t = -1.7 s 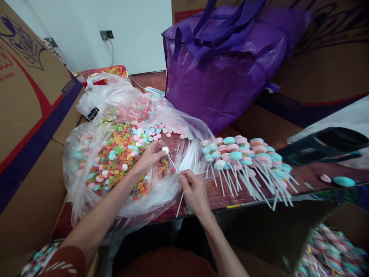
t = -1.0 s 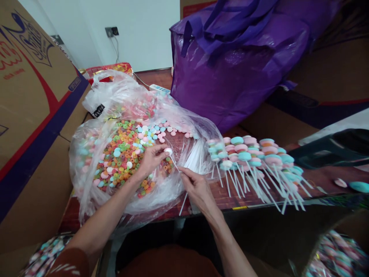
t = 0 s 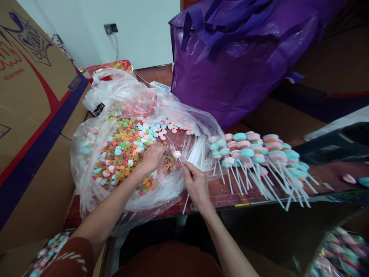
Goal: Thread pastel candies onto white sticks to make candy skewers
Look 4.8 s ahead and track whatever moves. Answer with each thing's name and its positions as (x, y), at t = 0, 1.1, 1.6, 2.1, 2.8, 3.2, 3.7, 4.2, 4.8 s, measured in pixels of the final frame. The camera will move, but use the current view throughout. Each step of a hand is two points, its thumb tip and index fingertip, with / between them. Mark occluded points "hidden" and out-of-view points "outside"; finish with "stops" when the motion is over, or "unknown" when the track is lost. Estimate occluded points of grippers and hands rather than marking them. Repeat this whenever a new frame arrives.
white stick: (180, 161) (181, 160) (177, 162) (175, 162) (174, 163) (174, 151) stops
pale pink and white candy: (177, 154) (177, 153) (173, 155) (171, 156) (170, 157) (177, 157) stops
green candy ring: hidden hidden hidden hidden (167, 152) (175, 153) stops
pink round candy: hidden hidden hidden hidden hidden hidden hidden (162, 134) (166, 141)
left hand: (164, 155)/(166, 157) (169, 153)/(173, 154) (168, 150)/(168, 146) (168, 151)/(169, 145) (171, 152)/(166, 147) (167, 143)/(169, 142) (161, 138)/(163, 140) (160, 134)/(163, 133) (169, 144)/(168, 140)
right hand: (183, 167)/(178, 160) (184, 166)/(178, 161) (181, 169)/(175, 164) (180, 168)/(173, 164) (179, 168)/(173, 167) (181, 165)/(176, 164) stops

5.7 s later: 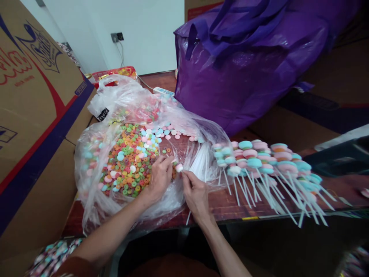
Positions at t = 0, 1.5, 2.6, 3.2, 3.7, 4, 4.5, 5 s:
white stick: (182, 172) (178, 163) (176, 164) stops
left hand: (171, 163)/(178, 162) (168, 150)/(172, 150) (170, 153)/(170, 151) (172, 154)/(168, 152) (169, 155)/(169, 154) (165, 160)/(168, 161) (171, 152)/(167, 152) (171, 152)/(167, 150)

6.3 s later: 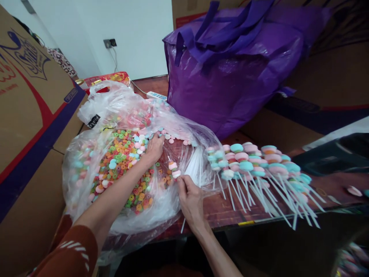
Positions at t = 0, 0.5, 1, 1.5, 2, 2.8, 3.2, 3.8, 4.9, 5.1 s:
white stick: (175, 171) (174, 170) (175, 169) (172, 171) (173, 171) (176, 172) (281, 165) hidden hidden hidden
pale pink and white candy: (176, 174) (176, 174) (177, 173) (175, 175) (175, 175) (177, 176) (280, 160) hidden hidden hidden
pink round candy: (173, 166) (172, 166) (173, 165) (170, 167) (172, 167) (175, 169) (278, 150) hidden hidden hidden
orange candy ring: (171, 163) (171, 163) (172, 162) (168, 164) (170, 164) (173, 165) (277, 144) hidden hidden hidden
pink round candy: hidden hidden (167, 140) (164, 154) (167, 158) (172, 162) (275, 139) hidden hidden hidden
left hand: (161, 144)/(167, 143) (167, 137)/(171, 140) (169, 144)/(170, 140) (167, 159)/(166, 154) (167, 162)/(170, 158) (170, 168)/(173, 156) (170, 166)/(171, 159) (178, 151)/(181, 150) (190, 145)/(192, 144) (198, 143)/(197, 140)
right hand: (181, 179)/(176, 185) (180, 178)/(175, 185) (181, 178)/(176, 184) (178, 179)/(174, 185) (179, 179)/(175, 186) (184, 181)/(178, 189) (278, 175)/(264, 175) (197, 171)/(195, 170) (195, 169)/(192, 169) (193, 168)/(192, 168)

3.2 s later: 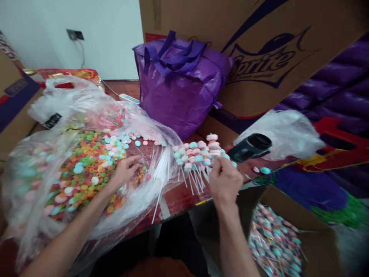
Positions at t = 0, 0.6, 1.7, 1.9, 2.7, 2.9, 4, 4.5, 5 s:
left hand: (141, 165)/(142, 158) (149, 150)/(152, 149) (159, 145)/(161, 144) (165, 143)/(165, 140) (149, 137)/(150, 137) (148, 138)/(148, 138) (147, 138)/(148, 139) (132, 154)/(136, 153) (130, 172)/(134, 172)
right hand: (214, 162)/(208, 163) (165, 166)/(163, 166) (163, 165)/(161, 165) (162, 165)/(161, 165) (159, 164)/(158, 159) (156, 166)/(155, 163) (161, 166)/(161, 162) (161, 166)/(160, 162) (157, 177)/(156, 178)

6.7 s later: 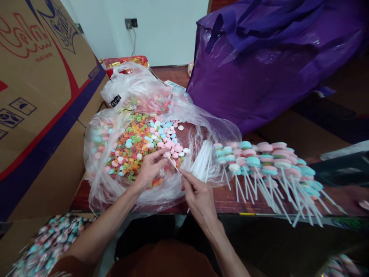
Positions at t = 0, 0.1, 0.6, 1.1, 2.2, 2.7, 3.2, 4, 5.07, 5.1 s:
white stick: (175, 166) (173, 165) (170, 168) (168, 167) (174, 166) (175, 168) (170, 170) (164, 168) (173, 163) (173, 163)
pink and blue candy: (167, 155) (165, 155) (164, 156) (164, 157) (179, 173) (179, 173) (173, 176) (169, 174) (177, 172) (177, 172)
left hand: (170, 160)/(169, 149) (169, 160)/(168, 149) (168, 159)/(166, 150) (164, 160)/(166, 153) (168, 170)/(172, 170) (159, 161)/(162, 160) (159, 165)/(162, 165) (161, 160)/(160, 161) (166, 152)/(167, 155) (165, 152)/(168, 154)
right hand: (183, 177)/(175, 169) (184, 179)/(175, 170) (178, 178)/(170, 169) (173, 175)/(166, 169) (184, 180)/(178, 180) (184, 182)/(177, 180) (179, 183)/(173, 183) (175, 184)/(169, 182) (180, 177)/(177, 184) (180, 177)/(177, 185)

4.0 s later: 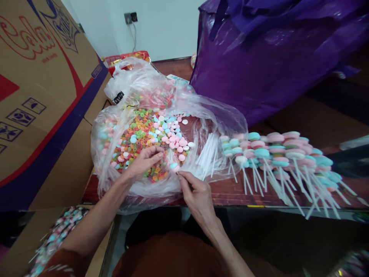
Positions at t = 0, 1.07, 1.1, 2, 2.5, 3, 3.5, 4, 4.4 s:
white stick: (170, 162) (178, 157) (178, 157) (178, 158) (174, 155) (172, 156) (173, 160) (178, 172) (179, 172)
pink and blue candy: (174, 167) (182, 165) (183, 165) (182, 166) (179, 164) (177, 163) (176, 166) stops
pink round candy: hidden hidden hidden (172, 137) (168, 144) (167, 146) (168, 153) (171, 162) (172, 159)
left hand: (166, 154)/(165, 155) (170, 146)/(172, 149) (170, 146)/(173, 148) (173, 141)/(175, 138) (173, 145)/(172, 143) (171, 146)/(170, 144) (169, 154)/(170, 150) (170, 163)/(176, 159) (160, 150)/(161, 150)
right hand: (181, 177)/(174, 175) (186, 170)/(183, 177) (186, 170)/(183, 178) (185, 172)/(182, 178) (184, 173)/(178, 169) (182, 173)/(176, 168) (180, 172)/(176, 177) (177, 172)/(175, 179) (180, 172)/(178, 180)

